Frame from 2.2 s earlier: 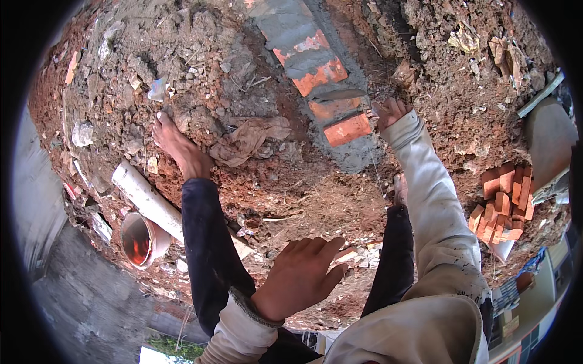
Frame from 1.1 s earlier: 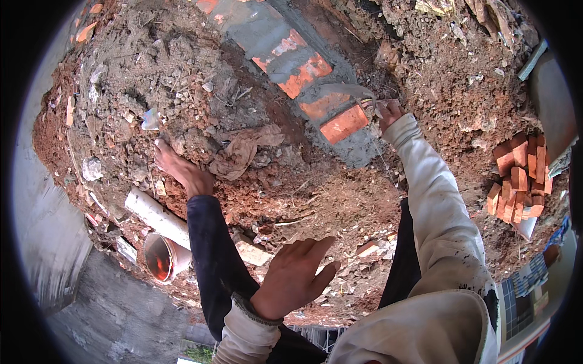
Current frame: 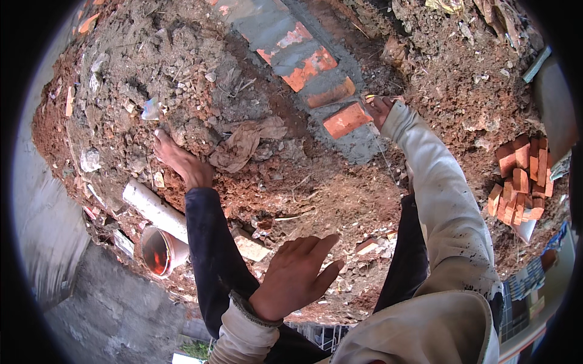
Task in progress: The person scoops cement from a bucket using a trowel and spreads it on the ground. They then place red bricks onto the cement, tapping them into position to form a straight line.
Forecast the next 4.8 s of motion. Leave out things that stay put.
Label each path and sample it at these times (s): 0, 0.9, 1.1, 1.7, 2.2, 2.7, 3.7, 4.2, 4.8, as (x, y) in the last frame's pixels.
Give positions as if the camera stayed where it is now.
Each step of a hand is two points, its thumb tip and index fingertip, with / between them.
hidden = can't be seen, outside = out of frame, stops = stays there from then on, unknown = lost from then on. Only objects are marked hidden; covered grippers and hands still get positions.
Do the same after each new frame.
metal trowel with wooden handle: (344, 104) (352, 96) (356, 118) (498, 204) (538, 110) (569, 163) (373, 108) (365, 91) (364, 89)
left hand: (340, 267)/(335, 238) (341, 262)/(336, 236) (340, 257)/(333, 230) (289, 228)/(282, 208) (262, 320)/(255, 313) (331, 283)/(326, 275) (389, 251)/(384, 243) (407, 241)/(407, 233) (385, 234)/(384, 228)
right hand: (376, 114)/(365, 99) (365, 124)/(371, 109) (362, 147)/(370, 134) (490, 252)/(495, 241) (541, 121)/(541, 111) (564, 197)/(563, 192) (403, 120)/(391, 108) (405, 106)/(390, 96) (404, 106)/(392, 92)

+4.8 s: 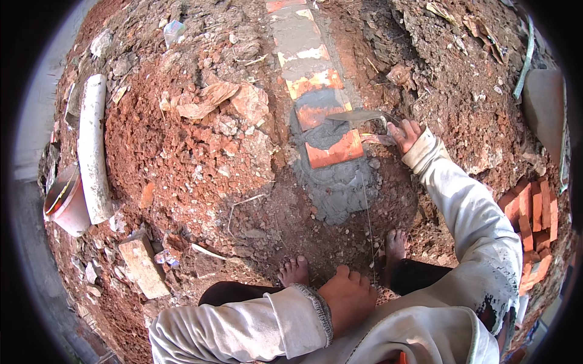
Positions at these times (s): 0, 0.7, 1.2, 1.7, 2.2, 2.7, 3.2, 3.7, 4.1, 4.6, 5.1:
metal trowel with wooden handle: (364, 116) (361, 129) (351, 159) (377, 151) (324, 166) (350, 162) (347, 193) (360, 200) (511, 279) (543, 161) (539, 124)
left hand: (361, 305)/(360, 295) (375, 324)/(373, 314) (372, 322)/(370, 313) (369, 324)/(368, 316) (362, 329)/(365, 317) (370, 318)/(369, 311) (380, 339)/(381, 325) (355, 341)/(354, 320) (217, 337)/(217, 330) outside outside
right hand: (404, 141)/(393, 124) (388, 164)/(388, 144) (393, 177)/(381, 158) (391, 165)/(397, 169) (342, 181)/(352, 178) (371, 173)/(376, 167) (379, 213)/(385, 204) (358, 232)/(365, 228) (501, 332)/(504, 332) (551, 173)/(551, 168) (540, 136)/(537, 134)

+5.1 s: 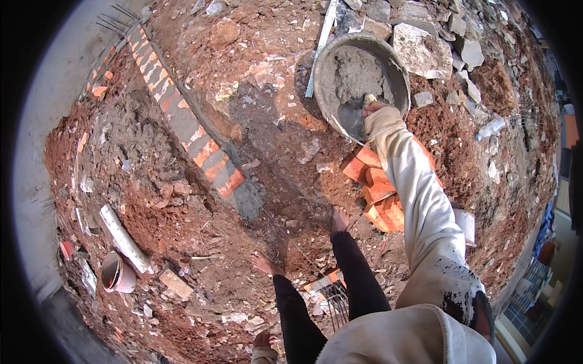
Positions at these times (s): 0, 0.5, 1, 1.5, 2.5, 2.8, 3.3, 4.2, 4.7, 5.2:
metal trowel with wooden handle: (363, 91) (376, 84) (384, 89) (376, 143) (273, 212) (282, 206) (447, 142) (289, 233) (215, 266) (229, 247)
cement bucket with teal handle grip: (362, 87) (362, 87) (362, 87) (362, 87) (362, 87) (362, 87) (362, 87) (321, 198) (233, 289) (246, 248)
left hand: (266, 332)/(267, 332) (266, 334)/(265, 333) (274, 310)/(273, 307) (273, 314)/(273, 311) (281, 326)/(282, 324) (274, 327)/(275, 325) (253, 304)/(254, 300) (251, 326)/(251, 323) outside (291, 281)/(273, 284)
right hand: (364, 103)/(363, 101) (381, 110)/(381, 101) (397, 122)/(392, 115) (395, 196)/(389, 172) (291, 225)/(296, 214) (291, 217)/(297, 211) (405, 175)/(405, 173) (367, 179)/(363, 178) (244, 298)/(245, 296) (243, 269)/(244, 267)

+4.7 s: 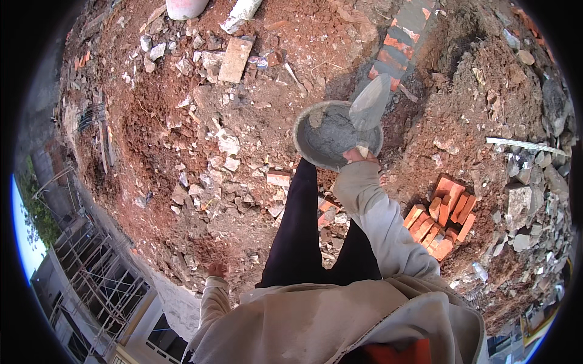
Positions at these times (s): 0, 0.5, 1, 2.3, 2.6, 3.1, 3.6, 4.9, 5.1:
metal trowel with wooden handle: (368, 109) (349, 101) (398, 159) (316, 157) (336, 147) (327, 147) (316, 164) (331, 146) (321, 147)
cement bucket with teal handle grip: (337, 136) (354, 118) (355, 120) (307, 133) (281, 135) (295, 141) (315, 138) (300, 144) (315, 138)
left hand: (219, 260)/(219, 261) (338, 177)/(318, 161) (336, 131)/(334, 127) (276, 150)/(272, 148) (252, 157)/(246, 156) (270, 164)/(268, 161) (295, 155)/(294, 150) (277, 158)/(273, 156) (292, 150)/(290, 149)
right hand: (347, 157)/(349, 156) (331, 126)/(334, 126) (394, 188)/(399, 183) (331, 181)/(332, 171) (338, 170)/(335, 167) (335, 164)/(341, 155) (323, 187)/(325, 175) (337, 176)/(342, 163) (338, 171)/(344, 157)

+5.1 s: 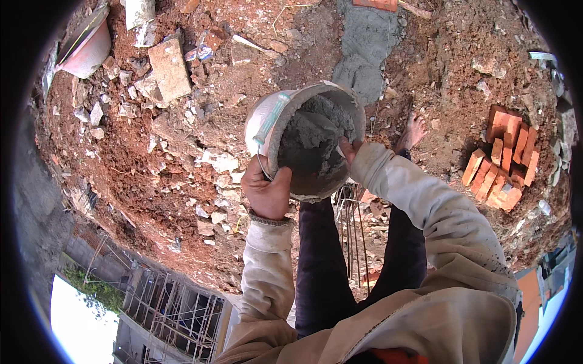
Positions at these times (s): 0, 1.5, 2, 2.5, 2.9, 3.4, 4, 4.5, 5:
metal trowel with wooden handle: (324, 132) (340, 172) (300, 163) (356, 145) (310, 156) (335, 187) (393, 130) (370, 97) (361, 97)
cement bucket with teal handle grip: (308, 139) (263, 158) (265, 160) (341, 117) (327, 118) (269, 135) (271, 161) (306, 113) (299, 113)
left hand: (282, 169)/(278, 173) (219, 192)/(215, 192) (230, 190)/(226, 192) (323, 160)/(313, 169) (265, 184)/(251, 181) (222, 178)/(211, 180) (243, 197)/(233, 201) (278, 151)/(268, 153) (275, 150)/(265, 152)
right hand: (361, 156)/(360, 132) (358, 217)/(350, 200) (337, 205)/(338, 183) (359, 163)/(354, 140) (327, 185)/(316, 150) (368, 234)/(359, 213) (400, 172)/(404, 155) (391, 113)/(393, 102) (385, 100)/(388, 91)

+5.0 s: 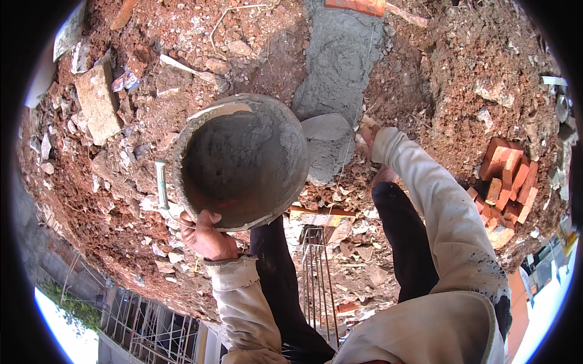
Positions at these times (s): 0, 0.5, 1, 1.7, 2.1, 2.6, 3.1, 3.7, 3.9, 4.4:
metal trowel with wooden handle: (332, 127) (343, 52) (339, 109) (331, 147) (345, 175) (385, 126) (450, 149) (464, 173) (462, 177) (482, 160)
cement bucket with teal handle grip: (241, 163) (249, 155) (261, 156) (245, 154) (239, 157) (215, 227) (278, 356) (266, 353) (255, 353) outside
left hand: (210, 217)/(197, 221) (214, 211)/(199, 215) (222, 206)/(209, 207) (206, 209)/(191, 207) (201, 210)/(187, 211) (197, 298)/(180, 298) outside outside outside outside
right hand: (362, 131)/(368, 120) (365, 81)/(369, 78) (362, 129)/(364, 126) (353, 164)/(358, 156) (371, 166)/(378, 151) (406, 181)/(404, 164) (469, 186)/(468, 171) (478, 212)/(479, 198) (477, 215)/(478, 202) (491, 197)/(492, 180)

